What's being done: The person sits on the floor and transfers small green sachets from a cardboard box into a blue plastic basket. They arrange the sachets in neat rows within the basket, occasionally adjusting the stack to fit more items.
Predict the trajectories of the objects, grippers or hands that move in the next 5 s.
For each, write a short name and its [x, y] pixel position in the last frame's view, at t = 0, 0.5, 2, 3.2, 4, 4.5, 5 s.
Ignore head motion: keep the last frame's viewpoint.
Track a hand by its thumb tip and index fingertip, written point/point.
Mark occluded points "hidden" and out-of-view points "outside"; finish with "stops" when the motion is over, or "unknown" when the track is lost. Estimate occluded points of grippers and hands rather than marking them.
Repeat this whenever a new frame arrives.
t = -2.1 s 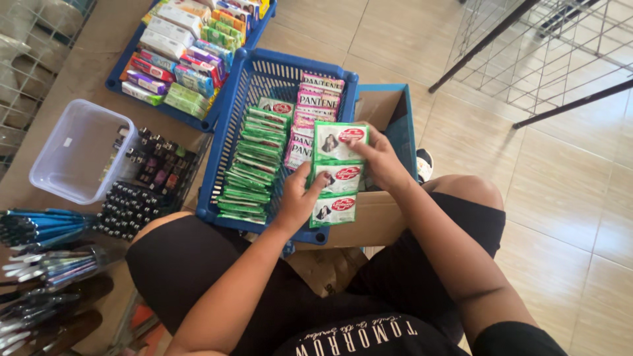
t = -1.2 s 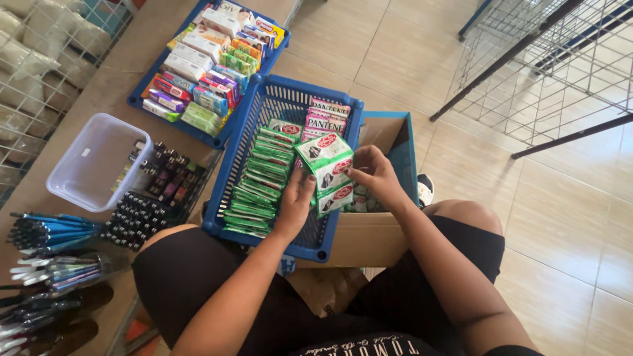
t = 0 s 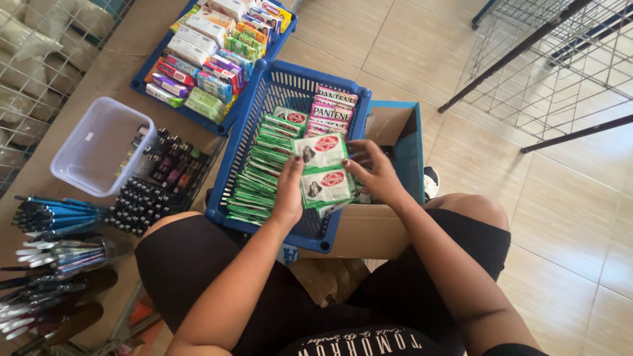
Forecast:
green sachet strip: [323, 173] [312, 164] [347, 159] [323, 181] [334, 171] [325, 181] [350, 164]
left hand: [298, 159]/[309, 155] [297, 160]/[300, 146] [329, 179]/[328, 166] [317, 165]/[308, 169] [320, 168]/[325, 167] [291, 159]/[308, 158] [329, 184]/[328, 176]
right hand: [347, 164]/[348, 145] [337, 174]/[333, 156] [367, 148]/[365, 134] [342, 181]/[341, 151] [355, 163]/[349, 145] [351, 167]/[344, 150] [380, 147]/[378, 139]

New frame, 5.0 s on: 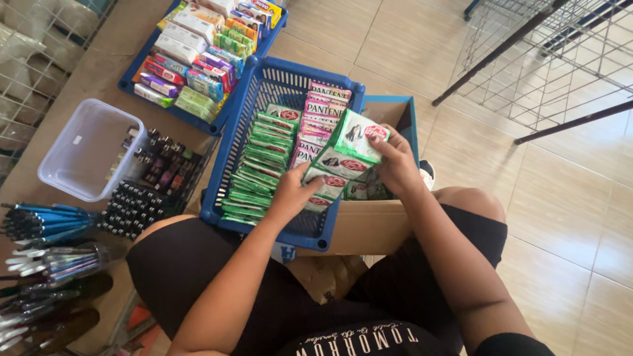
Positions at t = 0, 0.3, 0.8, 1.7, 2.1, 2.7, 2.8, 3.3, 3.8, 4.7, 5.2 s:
green sachet strip: [343, 158] [323, 172] [321, 169] [334, 158] [323, 163] [340, 157] [350, 142] [322, 161] [328, 150] [267, 76] [280, 80]
left hand: [323, 179]/[321, 172] [294, 155]/[308, 158] [312, 164]/[305, 146] [310, 167]/[312, 163] [308, 165]/[308, 148] [317, 170]/[302, 144] [308, 163]/[296, 146] [319, 171]/[311, 147] [318, 160]/[295, 134] [316, 189]/[288, 152] [317, 188]/[290, 150]
right hand: [373, 141]/[371, 132] [340, 162]/[341, 151] [328, 174]/[330, 144] [353, 152]/[348, 142] [331, 166]/[338, 139] [351, 163]/[354, 140] [360, 151]/[366, 130] [328, 180]/[340, 147] [335, 158]/[335, 134] [284, 96]/[277, 68] [290, 111]/[292, 101]

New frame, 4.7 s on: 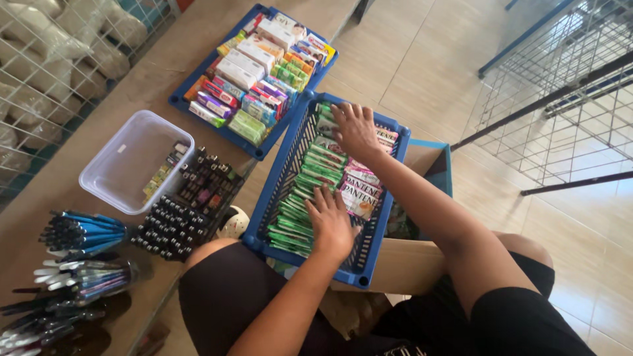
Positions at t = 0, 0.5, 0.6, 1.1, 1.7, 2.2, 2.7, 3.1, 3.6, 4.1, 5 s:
green sachet strip: [327, 115] [335, 119] [336, 120] [337, 121] [337, 121] [333, 120] [330, 124] [322, 147] [323, 144] [324, 141] [328, 134]
left hand: [358, 229]/[334, 189] [359, 228]/[335, 187] [359, 228]/[335, 187] [361, 227]/[337, 188] [357, 222]/[332, 182] [344, 200]/[324, 159] [347, 200]/[326, 159] stops
right hand: [333, 133]/[333, 107] [335, 147]/[336, 138] [334, 150]/[339, 140] [335, 154]/[335, 147] [333, 178]/[323, 161] [341, 141]/[335, 127] [334, 138]/[338, 119] [332, 161]/[329, 141] [333, 158]/[330, 136] [335, 156]/[334, 133] [339, 147]/[339, 129]

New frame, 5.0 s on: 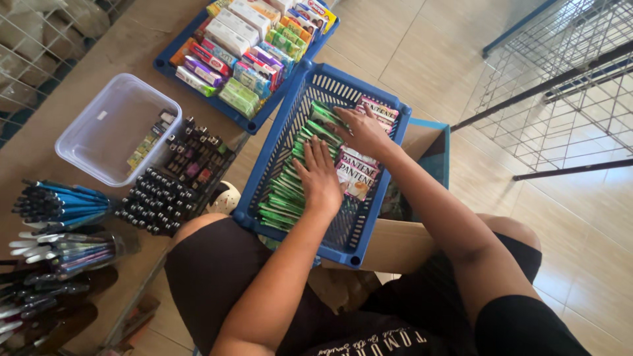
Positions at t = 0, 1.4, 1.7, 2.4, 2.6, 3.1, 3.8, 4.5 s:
left hand: [345, 186]/[320, 143] [342, 193]/[322, 146] [343, 193]/[323, 147] [348, 189]/[328, 147] [354, 193]/[337, 153] [362, 215]/[349, 172] [371, 210]/[364, 169] [366, 205]/[362, 166]
right hand: [335, 130]/[336, 110] [335, 146]/[330, 128] [336, 141]/[335, 121] [357, 156]/[357, 131] [389, 163]/[389, 135] [421, 169]/[424, 153] [379, 171]/[385, 156] [372, 188]/[380, 177]

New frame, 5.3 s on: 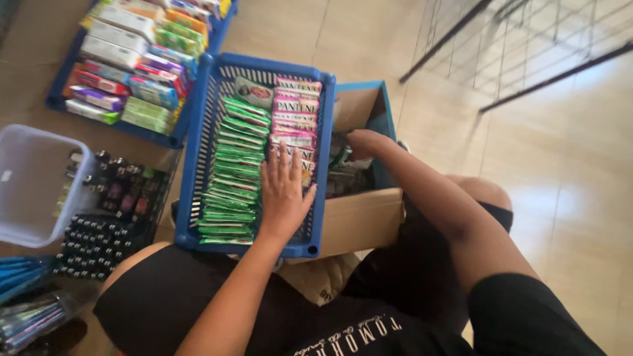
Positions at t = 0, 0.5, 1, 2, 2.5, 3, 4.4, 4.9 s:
green sachet strip: [342, 158] [349, 169] [309, 159] [303, 176] [318, 174] [312, 162] [311, 173] [315, 167]
left hand: [316, 187]/[295, 150] [324, 195]/[300, 156] [275, 171]/[272, 168] [285, 173]/[274, 156] [304, 185]/[302, 177] [293, 179]/[297, 174] [289, 175]/[283, 167] [288, 175]/[278, 165]
right hand: [352, 161]/[354, 155] [372, 146]/[358, 143] [346, 123]/[336, 113] [311, 176]/[307, 155] [343, 140]/[335, 137] [340, 130]/[332, 119] [326, 169]/[318, 150] [335, 150]/[320, 138]

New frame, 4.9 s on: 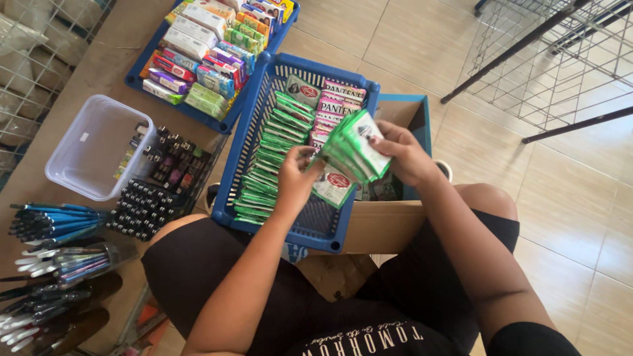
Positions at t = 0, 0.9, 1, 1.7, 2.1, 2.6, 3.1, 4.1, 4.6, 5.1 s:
green sachet strip: [351, 155] [346, 145] [339, 104] [294, 70] [288, 82] [290, 82] [300, 82] stops
green sachet strip: hidden hidden hidden hidden hidden hidden hidden hidden [372, 158] [406, 168]
left hand: [324, 160]/[316, 150] [329, 157]/[309, 133] [328, 163]/[305, 134] [336, 189]/[315, 153] [336, 188]/[315, 154] [334, 186]/[313, 146] [335, 183]/[315, 143] [337, 178]/[323, 140] [340, 176]/[328, 140] [358, 183]/[349, 142]
right hand: [373, 141]/[361, 129] [346, 147]/[345, 127] [343, 109]/[348, 90] [301, 85]/[299, 60] [296, 94]/[290, 70] [302, 80]/[304, 65] [365, 92]/[367, 81] [366, 167]/[375, 133] [379, 162]/[384, 157] [421, 168]/[420, 159]

